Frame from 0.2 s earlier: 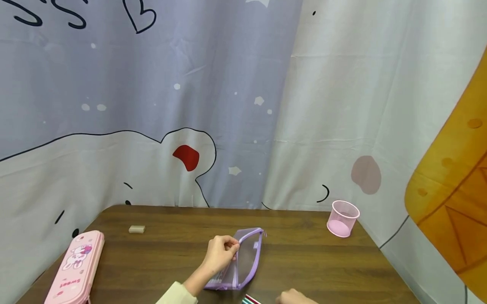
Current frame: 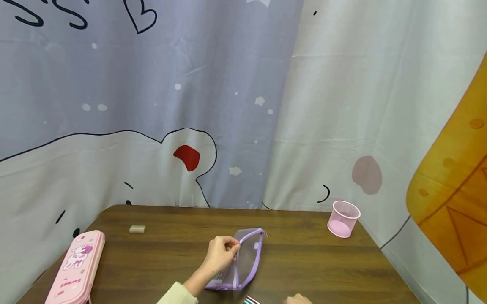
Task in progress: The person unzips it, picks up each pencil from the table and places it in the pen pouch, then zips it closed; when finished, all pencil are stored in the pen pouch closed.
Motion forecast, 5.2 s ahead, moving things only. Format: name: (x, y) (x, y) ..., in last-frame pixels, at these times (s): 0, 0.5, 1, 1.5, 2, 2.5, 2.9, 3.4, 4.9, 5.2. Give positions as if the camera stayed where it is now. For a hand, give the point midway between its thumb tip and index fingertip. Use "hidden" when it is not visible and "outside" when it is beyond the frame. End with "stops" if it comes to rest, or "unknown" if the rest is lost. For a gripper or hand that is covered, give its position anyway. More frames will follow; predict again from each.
red pencil: (253, 300) (265, 294) (276, 289) (281, 269) (276, 259) (255, 262) (250, 257) hidden hidden hidden

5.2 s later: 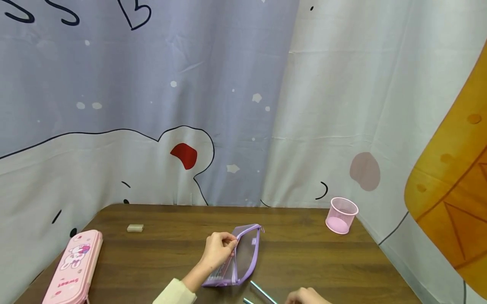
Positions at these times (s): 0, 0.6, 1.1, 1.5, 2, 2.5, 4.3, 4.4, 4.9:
teal pencil: hidden (284, 265) (276, 250) (254, 259) (250, 256) (246, 252) hidden hidden hidden
teal pencil: (248, 301) (248, 301) (248, 301) (248, 301) (248, 301) (248, 301) (257, 292) (260, 287) (276, 260)

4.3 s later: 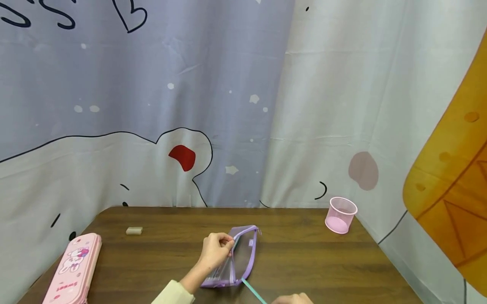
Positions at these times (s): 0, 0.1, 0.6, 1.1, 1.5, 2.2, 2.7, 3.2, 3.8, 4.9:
purple mesh pen pouch: (235, 260) (235, 260) (234, 259) (234, 259) (237, 262) (237, 263) (237, 262) (242, 272) (241, 279) (244, 262)
teal pencil: (256, 293) (258, 288) (275, 261) (253, 263) (249, 260) (246, 254) hidden hidden hidden hidden
left hand: (231, 240) (231, 239) (230, 238) (232, 238) (237, 240) (238, 243) (232, 240) (237, 251) (238, 258) (215, 263)
right hand: (269, 303) (269, 301) (271, 259) (251, 258) (248, 254) (243, 254) (257, 253) (275, 254) (274, 263) (275, 250)

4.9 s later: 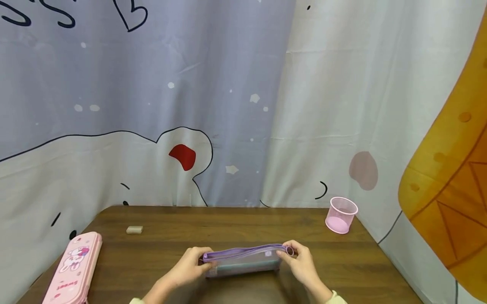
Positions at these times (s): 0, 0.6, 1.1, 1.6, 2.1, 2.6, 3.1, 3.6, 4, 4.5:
purple mesh pen pouch: (244, 261) (240, 258) (241, 257) (241, 262) (229, 261) (230, 264) (231, 266) (236, 267) (242, 265) hidden
left hand: (215, 262) (207, 247) (209, 236) (243, 245) (273, 252) (269, 248) (265, 252) (254, 252) (238, 252) unknown
right hand: (275, 249) (271, 246) (272, 244) (269, 250) (265, 256) (264, 256) (265, 255) (268, 256) (274, 257) unknown

